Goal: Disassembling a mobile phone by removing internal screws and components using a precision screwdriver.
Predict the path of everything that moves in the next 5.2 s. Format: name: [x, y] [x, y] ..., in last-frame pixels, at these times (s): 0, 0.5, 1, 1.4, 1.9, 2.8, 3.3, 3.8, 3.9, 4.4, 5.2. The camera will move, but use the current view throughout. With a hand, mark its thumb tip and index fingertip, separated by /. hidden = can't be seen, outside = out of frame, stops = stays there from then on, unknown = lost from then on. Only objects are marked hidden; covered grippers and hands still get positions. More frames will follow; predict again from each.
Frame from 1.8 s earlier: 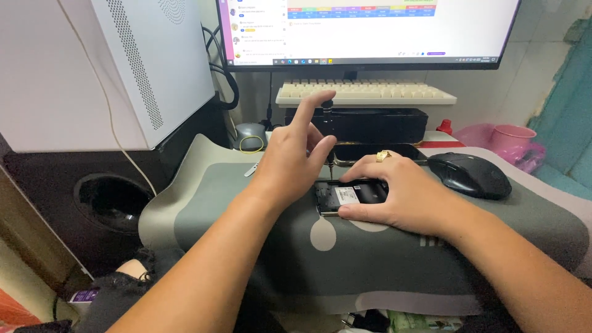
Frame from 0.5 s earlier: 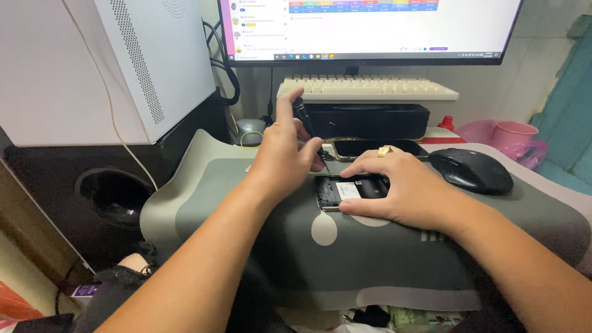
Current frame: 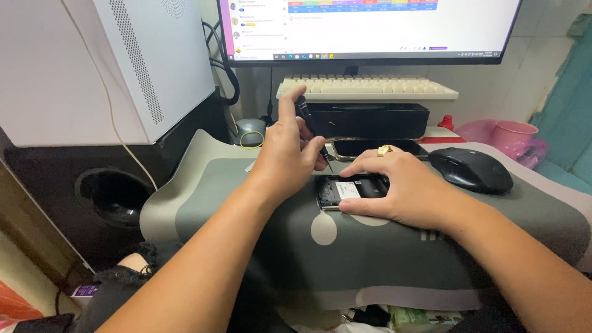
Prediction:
black precision screwdriver: [314, 134] [329, 135] [320, 133] [276, 130] [255, 122] [282, 123] [324, 133] [332, 132] [342, 135] stops
opened phone with white label: [372, 191] [373, 191] [372, 191] [372, 190] [385, 196] [360, 197] [370, 193] stops
left hand: [319, 140]/[302, 89] [325, 139]/[328, 85] [325, 139]/[313, 84] [281, 132]/[268, 111] [263, 121]/[250, 110] [286, 120]/[271, 98] [329, 139]/[316, 93] [336, 142]/[333, 93] [337, 142]/[347, 92] [343, 142]/[348, 93] [334, 139]/[343, 92]
right hand: [338, 206]/[343, 177] [338, 208]/[343, 177] [339, 207]/[344, 177] [338, 207]/[346, 177] [354, 195]/[369, 170] [369, 188]/[365, 166] [348, 206]/[346, 180] [347, 205]/[346, 181] [345, 205]/[346, 180] [431, 158]/[434, 142] [451, 165]/[445, 150]

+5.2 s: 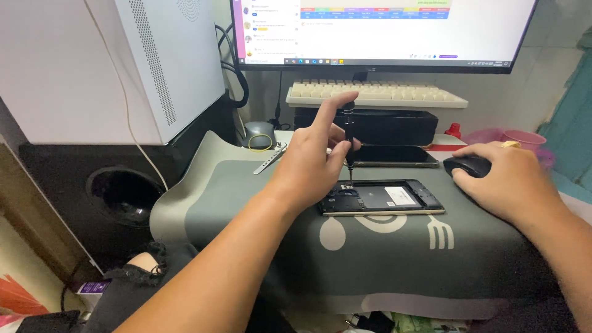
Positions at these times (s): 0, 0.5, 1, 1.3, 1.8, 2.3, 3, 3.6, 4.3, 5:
black precision screwdriver: [350, 141] [351, 140] [353, 140] [352, 138] [352, 138] [331, 127] [289, 128] [312, 138] [322, 137] [329, 137]
left hand: [345, 143]/[356, 98] [355, 143]/[356, 98] [352, 145]/[360, 96] [351, 144]/[359, 94] [350, 148]/[359, 94] [335, 137]/[321, 81] [296, 124]/[288, 114] [319, 143]/[309, 99] [325, 144]/[325, 95] [331, 138]/[338, 94]
right hand: [459, 172]/[454, 158] [456, 174]/[452, 158] [381, 179]/[374, 168] [370, 200]/[362, 174] [368, 211]/[360, 180] [367, 208]/[361, 181] [367, 207]/[361, 180] [368, 208]/[355, 184] stops

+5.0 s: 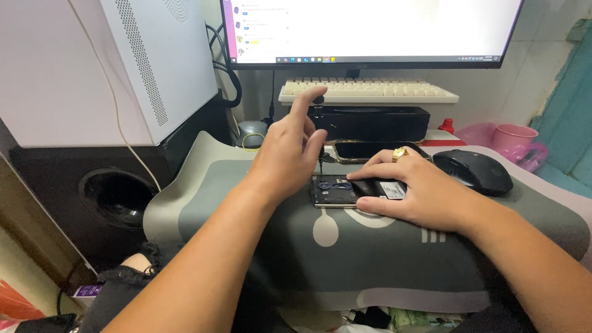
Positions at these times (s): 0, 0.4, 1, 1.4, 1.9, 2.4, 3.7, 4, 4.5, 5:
black precision screwdriver: [319, 135] [318, 134] [316, 134] [283, 130] [268, 119] [312, 137] [330, 137] [328, 137] [330, 137] [324, 133]
left hand: [321, 136]/[327, 92] [320, 138]/[323, 91] [322, 140]/[319, 90] [291, 132]/[286, 119] [278, 119]/[270, 110] [322, 146]/[310, 100] [329, 136]/[334, 96] [330, 138]/[332, 96] [331, 142]/[333, 95] [330, 143]/[317, 86]

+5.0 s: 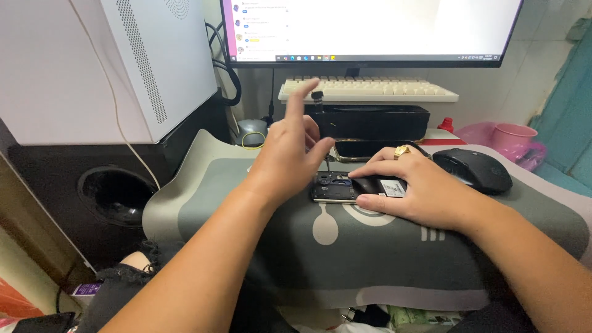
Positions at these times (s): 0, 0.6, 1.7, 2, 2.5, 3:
black precision screwdriver: [324, 131] [285, 126] [338, 140] [350, 139] [354, 139] [348, 140]
left hand: [330, 142]/[316, 84] [293, 126]/[281, 121] [348, 150]/[338, 100] [352, 150]/[357, 94] [350, 136]/[362, 96] [355, 134]/[356, 99]

